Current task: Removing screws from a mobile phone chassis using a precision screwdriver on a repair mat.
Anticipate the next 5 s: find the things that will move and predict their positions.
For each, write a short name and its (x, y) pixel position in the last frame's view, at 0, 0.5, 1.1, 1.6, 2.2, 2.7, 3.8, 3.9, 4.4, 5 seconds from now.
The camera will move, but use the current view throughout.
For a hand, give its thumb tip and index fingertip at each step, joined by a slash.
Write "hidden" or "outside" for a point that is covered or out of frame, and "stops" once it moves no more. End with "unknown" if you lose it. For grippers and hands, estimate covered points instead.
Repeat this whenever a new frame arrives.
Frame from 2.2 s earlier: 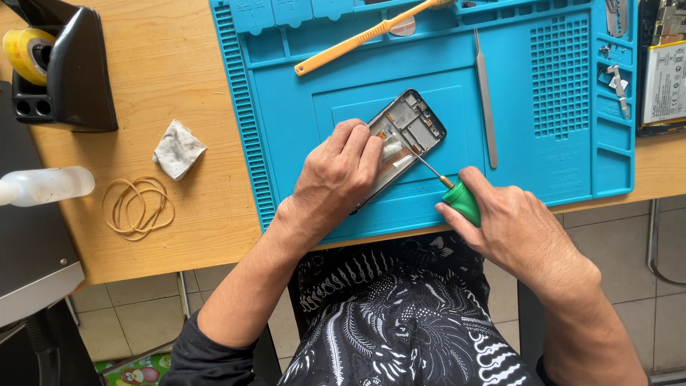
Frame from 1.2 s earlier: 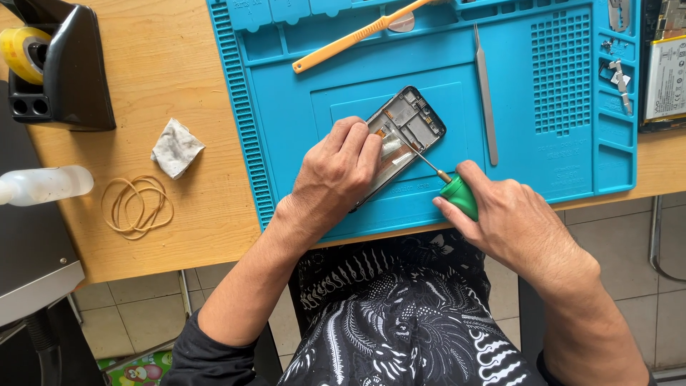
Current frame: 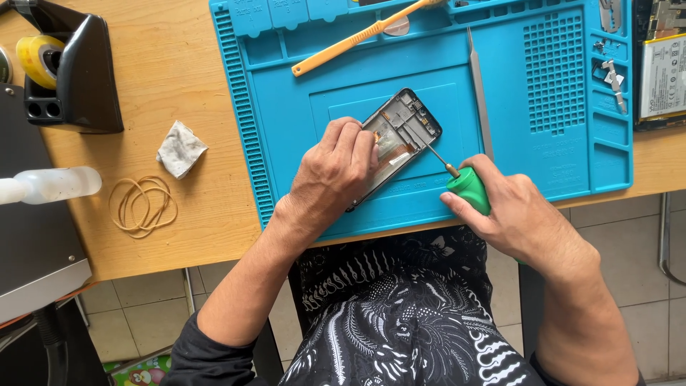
opened phone chassis: (384, 149) (381, 166) (375, 167) (362, 162) (359, 171) (358, 169) (361, 163) stops
green electric screwdriver: (471, 191) (505, 188) (534, 206) (506, 214) (472, 220) (485, 202) (473, 215) (474, 218) stops
left hand: (369, 137)/(362, 152) (380, 149)/(371, 159) (325, 182)/(404, 149) (379, 168)/(368, 156) (367, 155)/(372, 164) (367, 156)/(373, 165) stops
right hand: (445, 201)/(462, 181) (479, 188)/(487, 163) (527, 198)/(510, 168) (497, 210)/(483, 184) (455, 245)/(453, 203) (464, 221)/(486, 191) (454, 233)/(483, 211) (455, 234)/(482, 211) (459, 234)/(487, 212) (461, 237)/(486, 214)

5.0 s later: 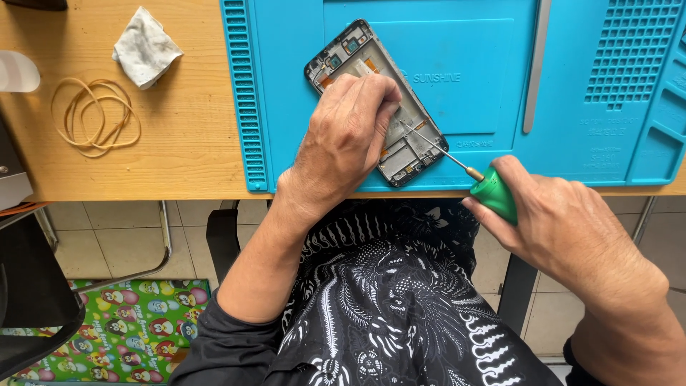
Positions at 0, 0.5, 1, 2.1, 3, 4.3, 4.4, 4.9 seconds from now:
opened phone chassis: (376, 103) (376, 104) (373, 108) (365, 112) stops
green electric screwdriver: (495, 194) (512, 166) (537, 128) (530, 81) (529, 80) (529, 78) stops
left hand: (392, 98)/(392, 108) (392, 98)/(392, 108) (387, 97)/(389, 104) (382, 101)/(385, 104) (381, 100)/(382, 106) stops
right hand: (471, 209)/(506, 188) (483, 186)/(515, 154) (512, 151)/(530, 111) (510, 103)/(521, 62) (517, 101)/(519, 60) (514, 98)/(515, 56) stops

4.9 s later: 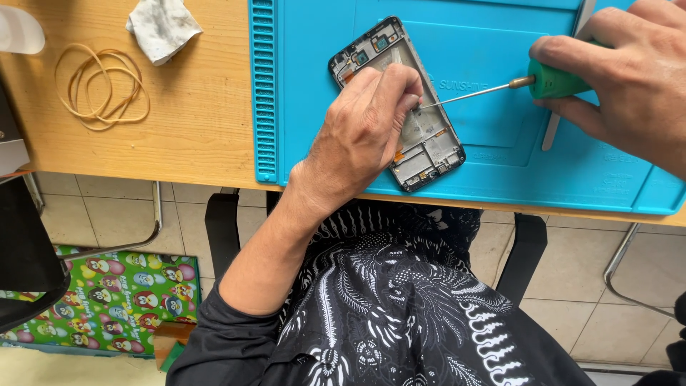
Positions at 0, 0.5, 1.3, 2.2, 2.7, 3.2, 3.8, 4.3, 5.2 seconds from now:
green electric screwdriver: (557, 80) (559, 77) (562, 69) (566, 63) (564, 65) (565, 64) (566, 58) stops
left hand: (409, 92)/(413, 101) (410, 92)/(413, 99) (409, 89)/(413, 97) (409, 91)/(413, 98) (411, 92)/(414, 98) (410, 92)/(413, 98) (411, 91)/(413, 97) (412, 90)/(411, 95) (410, 83)/(417, 60)
right hand: (540, 99)/(546, 58) (541, 97)/(547, 51) (544, 86)/(549, 44) (549, 82)/(548, 38) (548, 82)/(548, 38) (550, 83)/(548, 38) (548, 76)/(548, 33) (546, 79)/(548, 26) unknown

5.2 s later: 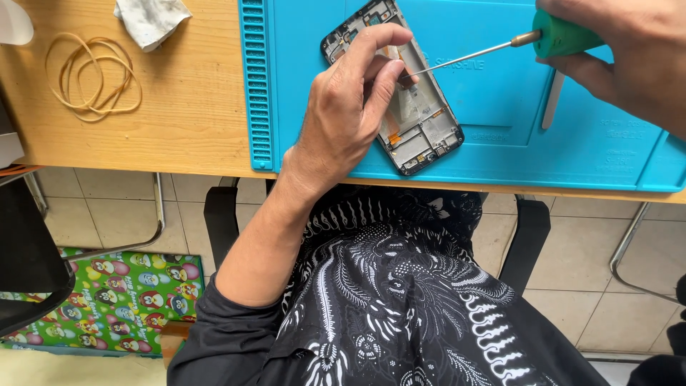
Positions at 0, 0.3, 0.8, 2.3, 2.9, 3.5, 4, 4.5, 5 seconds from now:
green electric screwdriver: (563, 34) (562, 34) (636, 94) (582, 256) (495, 240) (473, 250) (568, 214) (527, 53) (559, 64)
left hand: (401, 64)/(408, 39) (400, 64)/(406, 28) (410, 64)/(415, 24) (161, 246)/(168, 249) (208, 168)/(206, 184) (210, 222)/(220, 211) (360, 125)/(409, 115) (401, 132)/(413, 113) (400, 132)/(411, 120)

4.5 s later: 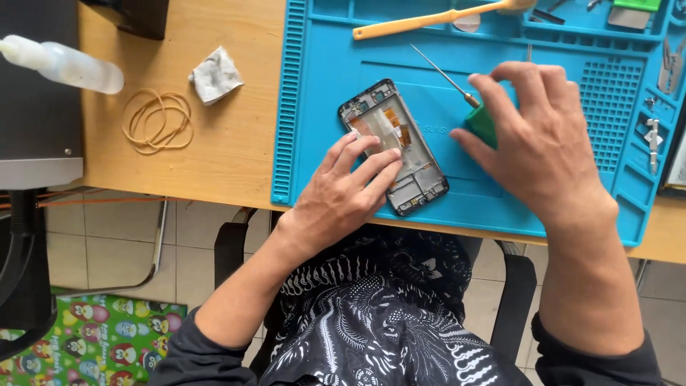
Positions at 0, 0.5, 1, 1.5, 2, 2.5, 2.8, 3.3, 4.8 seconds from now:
opened phone chassis: (393, 147) (394, 148) (394, 148) (390, 147) (393, 152) (393, 152) (393, 152) (393, 152) (362, 153)
green electric screwdriver: (485, 125) (508, 134) (532, 143) (532, 143) (532, 143) (486, 146) (487, 135) (562, 117) (524, 213)
metal tweezers: (530, 56) (530, 56) (530, 56) (530, 56) (530, 56) (530, 56) (530, 56) (519, 144) (484, 114)
left hand: (390, 176)/(400, 162) (390, 174)/(398, 167) (396, 150)/(405, 152) (393, 135)/(400, 136) (242, 216)/(243, 228) (240, 248)/(246, 246) (252, 190)/(256, 187) (203, 251)/(198, 276) (377, 133)/(369, 128)
right hand: (455, 136)/(474, 83) (403, 145)/(409, 135) (403, 112)/(412, 111) (407, 111)/(408, 111) (422, 102)/(424, 95) (491, 152)/(509, 115) (485, 142)/(511, 114) (558, 118)/(563, 101) (507, 229)/(527, 182)

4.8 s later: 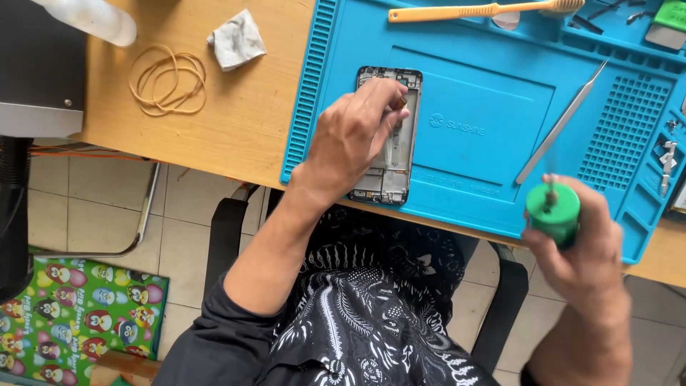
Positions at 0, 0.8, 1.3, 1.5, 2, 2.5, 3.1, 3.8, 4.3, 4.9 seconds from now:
green electric screwdriver: (554, 214) (511, 147) (513, 148) (511, 146) (516, 139) (516, 136) (524, 125) (526, 115) (521, 115) (525, 110)
left hand: (405, 115)/(399, 108) (410, 105)/(398, 104) (413, 106)/(396, 106) (415, 106)/(395, 107) (413, 102)/(394, 100) (409, 97)/(401, 87) (404, 92)/(393, 89) (398, 84)/(390, 81) (398, 77)/(387, 75) (400, 79)/(388, 73)
right hand: (526, 230)/(553, 184) (497, 162)/(519, 132) (497, 165)/(523, 132) (500, 165)/(520, 131) (500, 158)/(525, 125) (497, 153)/(526, 122) (499, 139)/(529, 105) (503, 136)/(526, 92) (501, 133)/(522, 93) (505, 128)/(526, 90)

